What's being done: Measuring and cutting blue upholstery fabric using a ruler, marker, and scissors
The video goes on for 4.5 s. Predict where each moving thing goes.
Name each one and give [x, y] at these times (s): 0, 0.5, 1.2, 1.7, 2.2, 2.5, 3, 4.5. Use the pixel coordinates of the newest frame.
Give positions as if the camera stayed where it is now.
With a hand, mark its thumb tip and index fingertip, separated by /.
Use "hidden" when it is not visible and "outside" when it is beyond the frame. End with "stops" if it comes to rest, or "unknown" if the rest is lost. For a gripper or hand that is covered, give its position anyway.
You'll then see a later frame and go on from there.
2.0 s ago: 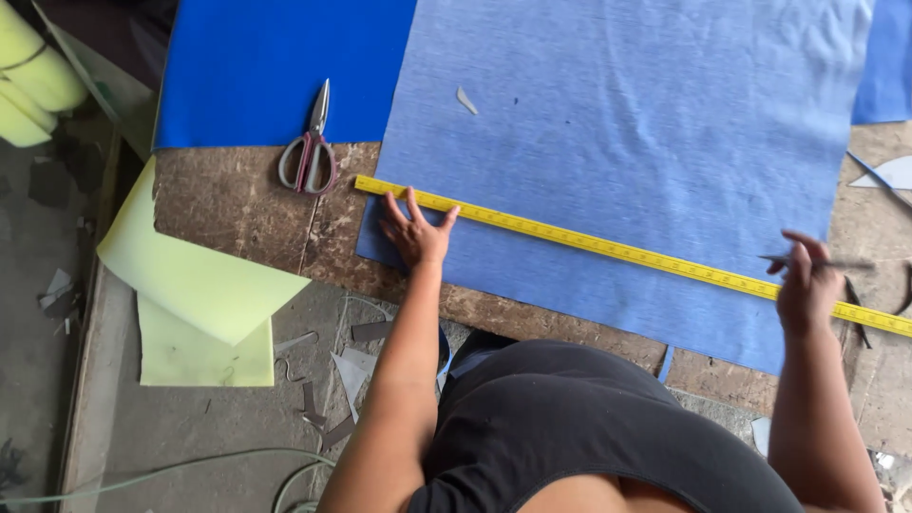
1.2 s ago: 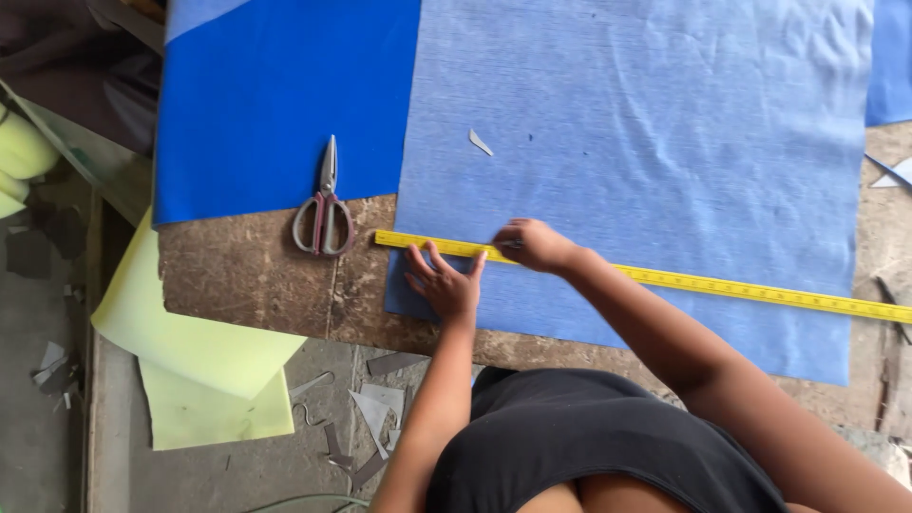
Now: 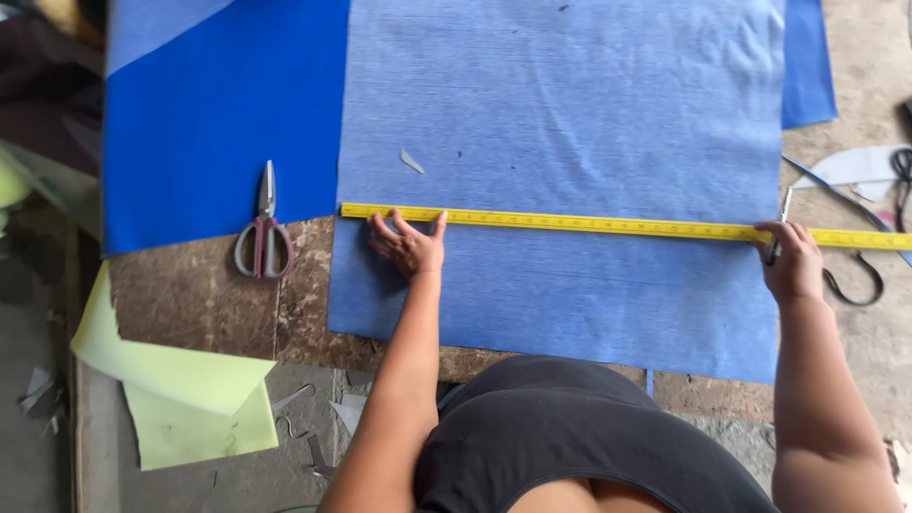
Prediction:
yellow ruler: [648, 228] [625, 224] [664, 224] [709, 292] outside outside stops
silver marking pen: [781, 221] [566, 176] [747, 232] [742, 273] outside outside [897, 240] [897, 240]
scissors with maroon handles: [265, 224] [265, 224] [265, 224] [272, 214] [335, 240] [639, 311] [830, 394] [744, 414]
large blue upholstery fabric sheet: [549, 143] [549, 143] [549, 143] [549, 143] [549, 143] [549, 143] [549, 143] [555, 199]
left hand: [446, 213]/[393, 209] [451, 210]/[395, 206] [445, 213]/[393, 207] [310, 224]/[264, 221] [351, 257]/[345, 251] [623, 309]/[632, 303] [771, 424]/[778, 404] [714, 384]/[709, 386]
right hand: [754, 239]/[756, 225] [574, 165]/[561, 167] [712, 226]/[713, 211] [705, 290]/[724, 282] [911, 340]/outside [864, 294]/[894, 262] [785, 417]/[788, 374] [736, 389]/[711, 395]

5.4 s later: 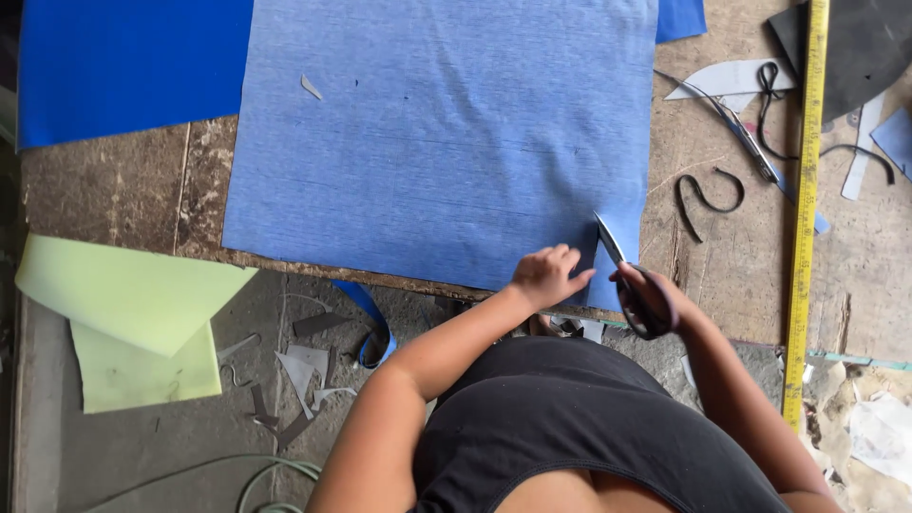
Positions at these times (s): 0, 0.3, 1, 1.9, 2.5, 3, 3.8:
scissors with maroon handles: [627, 274] [649, 251] [622, 236] [539, 236] [468, 229] [467, 222] [362, 222]
large blue upholstery fabric sheet: [442, 107] [440, 132] [458, 132] [479, 120] [475, 101] [448, 83] [448, 83]
wide blue fabric strip: hidden hidden hidden [545, 266] [520, 261] [497, 257] [497, 257]
left hand: [592, 277]/[570, 271] [594, 256]/[588, 258] [589, 266]/[589, 270] [607, 279]/[604, 278] [608, 297]/[606, 293] [500, 269]/[502, 243] [494, 280]/[493, 238]
right hand: [616, 260]/[614, 285] [640, 261]/[652, 273] [613, 253]/[622, 255] [527, 249]/[539, 247] [455, 242]/[475, 241] [456, 229]/[467, 229] [351, 237]/[371, 226]

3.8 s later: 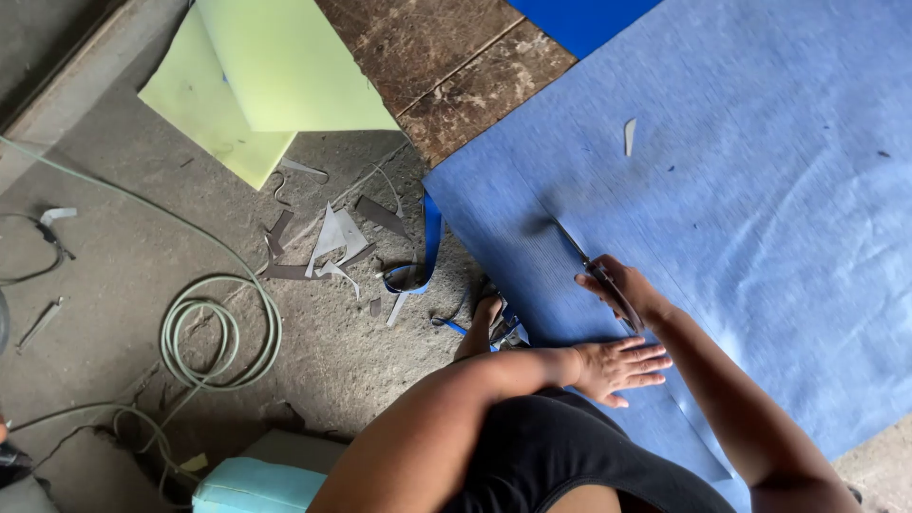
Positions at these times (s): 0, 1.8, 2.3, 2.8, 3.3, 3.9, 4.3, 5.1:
scissors with maroon handles: [593, 269] outside outside [691, 495] [708, 485] [723, 470] [799, 481] [771, 442]
large blue upholstery fabric sheet: [741, 200] [741, 200] [741, 200] [751, 205] [748, 204] [748, 207] [757, 223] [757, 223]
wide blue fabric strip: [570, 321] outside outside stops
left hand: [626, 404]/[665, 377] outside [694, 440]/[719, 424] [712, 439]/[717, 439] [722, 444]/[717, 444] [702, 435]/[733, 442] [704, 442]/[752, 450] [710, 463]/[746, 474]
right hand: [576, 276]/[589, 273] outside outside [700, 481]/[675, 474] [716, 467]/[680, 463] [731, 456]/[703, 454] [785, 485]/[771, 480] [755, 445]/[746, 443]

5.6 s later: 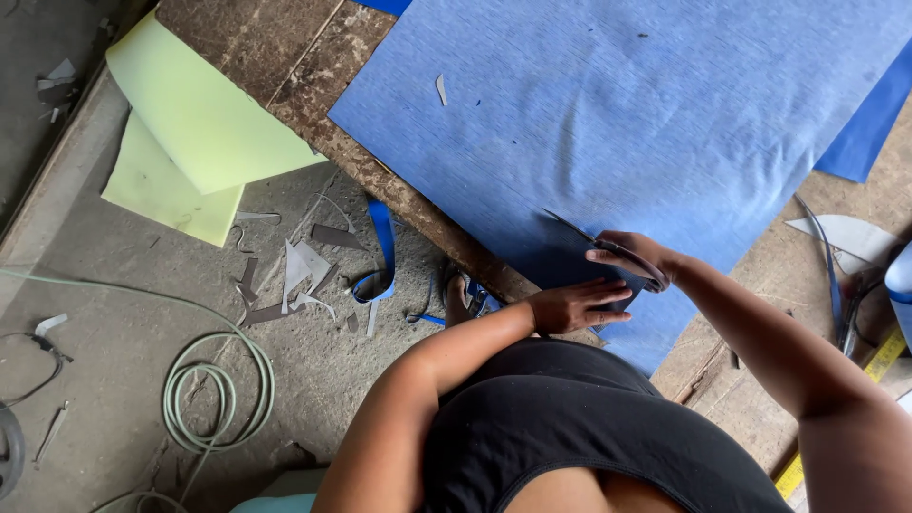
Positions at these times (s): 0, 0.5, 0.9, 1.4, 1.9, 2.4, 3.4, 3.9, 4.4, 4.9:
scissors with maroon handles: [604, 247] [559, 222] [535, 213] [535, 214] [520, 220] [511, 200] [425, 135] [347, 61] [696, 224] [733, 305]
left hand: [602, 322]/[631, 319] [600, 333]/[628, 332] [599, 341]/[627, 333] [537, 276]/[559, 246] [534, 283]/[548, 240] [539, 281]/[553, 240] [542, 280]/[559, 230] [553, 285]/[565, 237] [409, 152]/[404, 131] [509, 305]/[536, 279]
right hand: [586, 254]/[593, 254] [540, 230]/[553, 233] [513, 213]/[529, 220] [525, 222]/[535, 219] [501, 227]/[518, 224] [491, 209]/[507, 206] [404, 142]/[428, 145] [329, 63]/[359, 79] [675, 210]/[688, 215] [712, 293]/[731, 297]

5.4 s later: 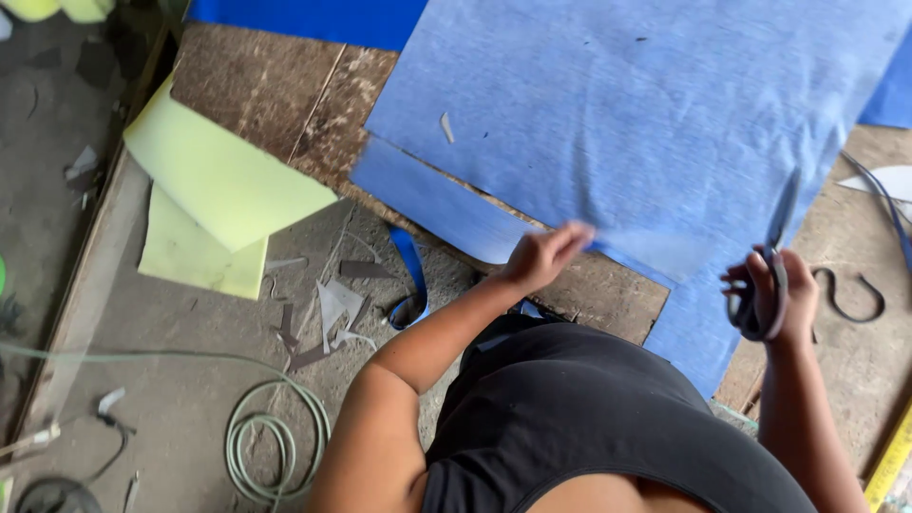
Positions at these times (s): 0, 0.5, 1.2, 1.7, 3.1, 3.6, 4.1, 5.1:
scissors with maroon handles: [767, 259] [821, 242] [727, 280] [727, 289] [652, 235] [516, 217] [480, 216] [665, 190]
long blue fabric strip: [499, 235] [545, 198] [529, 214] [638, 227] [573, 209] [448, 255] [417, 275] [564, 194]
left hand: [580, 240]/[582, 235] [459, 174]/[454, 169] [604, 214]/[596, 167] [676, 197]/[699, 144] [573, 223]/[571, 134] [439, 271]/[405, 201] [404, 288]/[368, 221] [521, 238]/[473, 173]
right hand: [752, 254]/[756, 257] [803, 227]/[808, 231] [706, 273]/[722, 273] [719, 285]/[716, 272] [634, 258]/[634, 229] [514, 251]/[513, 222] [483, 249]/[476, 217] [624, 223]/[648, 191]

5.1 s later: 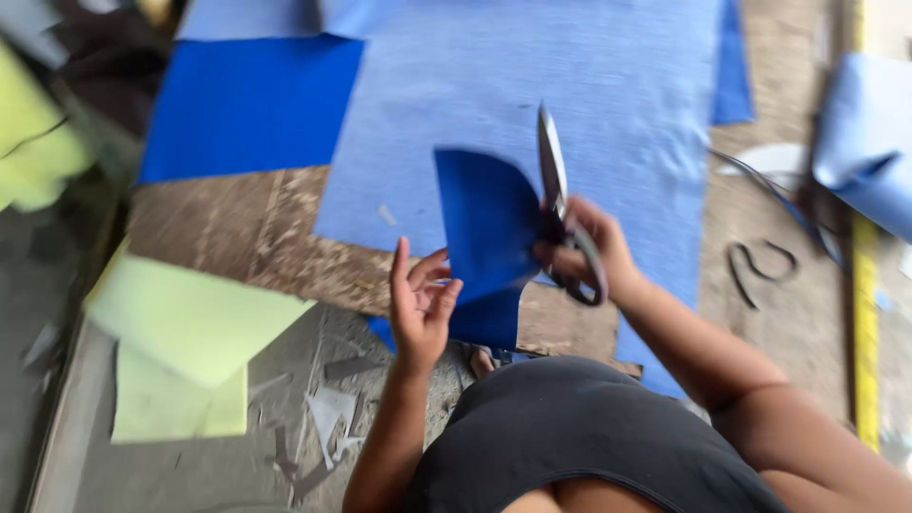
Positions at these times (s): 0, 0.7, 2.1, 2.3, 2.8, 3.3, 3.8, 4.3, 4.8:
scissors with maroon handles: [560, 217] hidden [718, 323] [694, 321] [683, 321] [718, 363] [754, 407] outside [901, 335]
long blue fabric strip: [487, 242] outside stops
small notched blue fabric offcut: hidden hidden [655, 345] [658, 347] [666, 364] [683, 407] [701, 434] [866, 355] [872, 368]
left hand: [460, 288]/[402, 245] [656, 341]/[692, 347] [674, 379]/[710, 388] [692, 392]/[725, 396] [670, 389]/[711, 400] [676, 429]/[682, 378] [650, 378]/[649, 365] [649, 333]/[651, 312] [679, 318]/[650, 289]
right hand: [538, 252]/[548, 221] outside [717, 340]/[715, 335] [697, 339]/[685, 328] [672, 331]/[672, 332] [684, 413]/[690, 376] [722, 451]/[728, 410] outside outside

